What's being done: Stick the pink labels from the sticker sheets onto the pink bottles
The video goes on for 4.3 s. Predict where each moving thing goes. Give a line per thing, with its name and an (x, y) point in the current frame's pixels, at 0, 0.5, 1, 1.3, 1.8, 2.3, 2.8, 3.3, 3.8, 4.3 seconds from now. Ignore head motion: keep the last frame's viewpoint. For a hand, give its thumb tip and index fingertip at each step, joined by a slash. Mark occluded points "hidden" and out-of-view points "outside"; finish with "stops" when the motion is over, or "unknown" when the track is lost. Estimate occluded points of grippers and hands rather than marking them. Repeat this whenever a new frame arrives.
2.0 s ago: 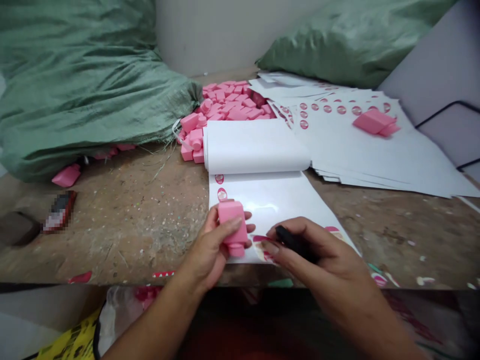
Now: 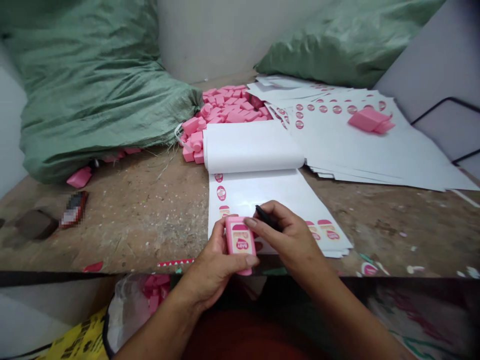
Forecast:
black pen-like knife: (268, 218) (267, 224) (267, 228) (308, 222) (301, 238) (295, 234) (293, 234) (301, 232) (312, 228) (294, 231)
pink bottle: hidden hidden hidden (187, 168) (250, 221) (244, 221) (245, 222) (240, 221) (259, 236) (261, 240)
pink and cream label: hidden hidden hidden (278, 229) (278, 229) (278, 229) (278, 229) (274, 231) (299, 232) (277, 233)
left hand: (259, 259)/(242, 221) (165, 195)/(171, 189) (203, 140)/(200, 136) (189, 170)/(185, 158) (257, 216)/(251, 205) (246, 212)/(244, 207) (246, 214)/(245, 208) (240, 211)/(242, 206) (265, 225)/(249, 204) (236, 209)/(252, 209)

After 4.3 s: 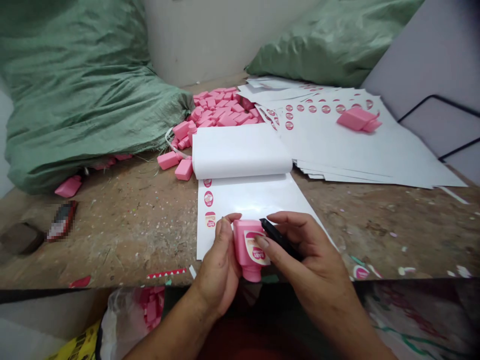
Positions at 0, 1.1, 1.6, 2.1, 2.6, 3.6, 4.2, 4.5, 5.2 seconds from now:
black pen-like knife: (280, 239) (278, 237) (290, 237) (299, 236) (309, 236) (282, 243) (289, 245) (289, 245) (293, 247)
pink bottle: (185, 169) (185, 169) (185, 169) (187, 166) (190, 209) (244, 231) stops
left hand: (224, 216)/(240, 215) (273, 265)/(249, 222) unknown
right hand: (261, 236)/(266, 222) (256, 235)/(260, 229) unknown

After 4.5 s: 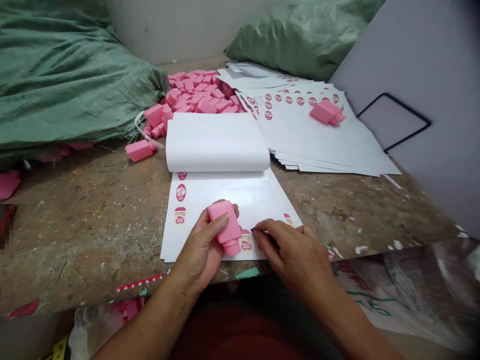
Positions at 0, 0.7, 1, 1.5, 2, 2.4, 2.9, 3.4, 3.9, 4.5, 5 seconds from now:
black pen-like knife: (269, 237) (272, 239) (269, 237) (267, 257) (311, 247) (287, 255) (279, 249) (300, 236) (283, 234) (288, 230) (292, 228)
pink bottle: (225, 226) (222, 224) (224, 225) (220, 221) (231, 239) (244, 256) (244, 256) (247, 263) (202, 283) hidden hidden
pink bottle: (140, 150) (140, 150) (140, 150) (140, 150) (140, 150) (140, 150) (140, 150) (140, 150) (140, 150) (141, 151) (136, 183)
pink and cream label: (245, 241) (245, 241) (245, 241) (243, 239) (279, 260) (258, 269) (254, 263) (253, 267) (200, 295) hidden hidden
left hand: (228, 213)/(226, 202) (222, 210)/(224, 202) (224, 212)/(225, 204) (214, 207)/(219, 202) (236, 224)/(232, 212) (211, 218)/(243, 220) (234, 229)/(244, 221) (270, 279)/(246, 226) (205, 304)/(206, 245) (142, 146)/(134, 140) (145, 177)/(138, 170)
right hand: (259, 229)/(257, 235) (261, 233)/(258, 234) (258, 229)/(255, 233) (254, 251)/(245, 231) (279, 242)/(288, 241) (260, 247)/(267, 243) (259, 244)/(259, 239) (269, 234)/(271, 233) (262, 235)/(263, 238) unknown

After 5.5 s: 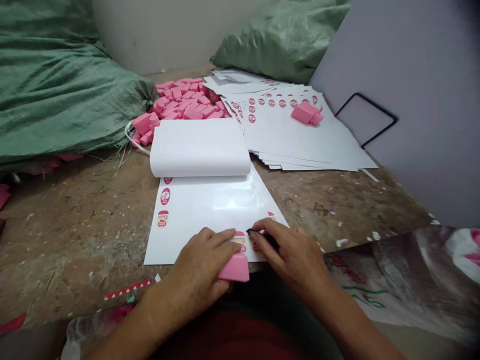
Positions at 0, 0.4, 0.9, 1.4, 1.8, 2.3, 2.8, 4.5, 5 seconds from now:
black pen-like knife: (265, 237) (264, 238) (263, 235) (277, 302) (264, 239) (258, 242) (258, 242) hidden hidden
pink bottle: (234, 267) (236, 265) (235, 266) (198, 222) (214, 242) (217, 252) (218, 249) hidden hidden
pink and cream label: (240, 241) (240, 241) (240, 241) (236, 279) (238, 254) (226, 250) (227, 250) hidden hidden
left hand: (223, 276)/(245, 248) (221, 276)/(241, 246) (223, 277)/(242, 251) (212, 214)/(206, 208) (209, 220)/(221, 218) (193, 218)/(224, 219) (221, 235)/(223, 224) outside/(89, 304) (147, 115)/(142, 109)
right hand: (255, 232)/(253, 234) (255, 229)/(252, 235) (251, 231)/(250, 235) (250, 304)/(233, 277) (237, 241)/(243, 225) (233, 239)/(237, 228) (233, 238)/(236, 226) unknown

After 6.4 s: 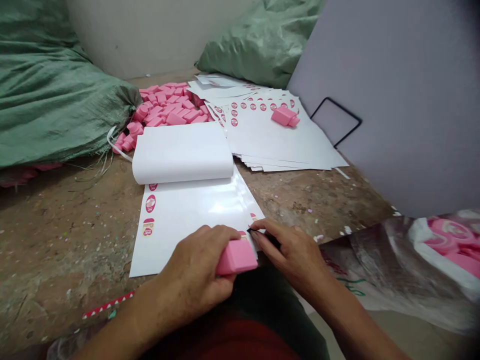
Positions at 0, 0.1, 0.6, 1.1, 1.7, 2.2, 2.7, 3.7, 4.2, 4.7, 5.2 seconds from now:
black pen-like knife: (269, 238) (268, 238) (265, 238) (271, 234) (307, 263) (246, 241) (241, 238) (254, 230) (249, 224) (260, 261) (234, 247)
pink bottle: (237, 257) (243, 267) (245, 271) (240, 262) (206, 227) (211, 249) (213, 249) (214, 256) (206, 259) outside hidden
pink and cream label: (244, 236) (244, 236) (244, 236) (244, 236) (263, 271) (209, 259) (209, 254) (211, 255) (200, 262) hidden hidden
left hand: (225, 274)/(241, 244) (227, 280)/(247, 256) (230, 286)/(247, 250) (237, 283)/(246, 250) (219, 225)/(214, 212) (187, 215)/(220, 214) (188, 219)/(215, 216) (223, 247)/(220, 226) (190, 233)/(205, 224) outside/(81, 329) (145, 276)/(150, 255)
right hand: (256, 233)/(250, 230) (256, 232)/(249, 231) (256, 230)/(249, 232) (256, 228)/(248, 226) (268, 256)/(266, 256) (223, 240)/(228, 225) (224, 236)/(226, 221) (229, 231)/(229, 216) (227, 226)/(229, 226) (247, 255)/(242, 244) unknown

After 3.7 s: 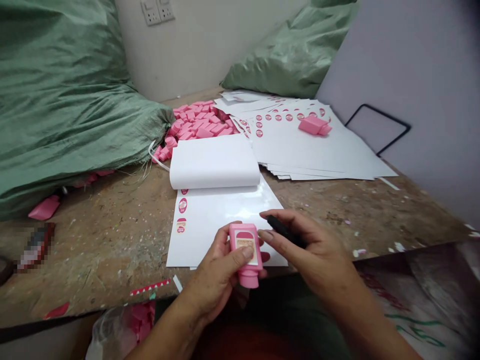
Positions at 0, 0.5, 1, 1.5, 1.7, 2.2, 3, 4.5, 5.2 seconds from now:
black pen-like knife: (285, 231) (280, 226) (292, 266) (263, 250) (253, 244) (215, 218) (215, 219) (250, 215) (238, 246)
pink bottle: (246, 253) (238, 254) (112, 357) hidden hidden hidden hidden hidden hidden
pink bottle: hidden hidden hidden hidden hidden hidden hidden (158, 157) (215, 261)
pink and cream label: (246, 247) (237, 250) hidden hidden hidden hidden hidden hidden hidden
pink and cream label: (181, 225) (181, 225) (181, 225) (181, 225) (181, 225) (181, 225) (181, 225) (236, 227) (219, 261)
left hand: (255, 244)/(250, 227) (225, 228)/(236, 225) (118, 348)/(130, 303) (181, 266)/(184, 249) (186, 263)/(193, 251) (199, 248)/(200, 233) (201, 249)/(203, 233) (163, 159)/(159, 155) (193, 227)/(213, 225)
right hand: (261, 230)/(259, 218) (259, 226)/(259, 227) (277, 259)/(271, 248) unknown

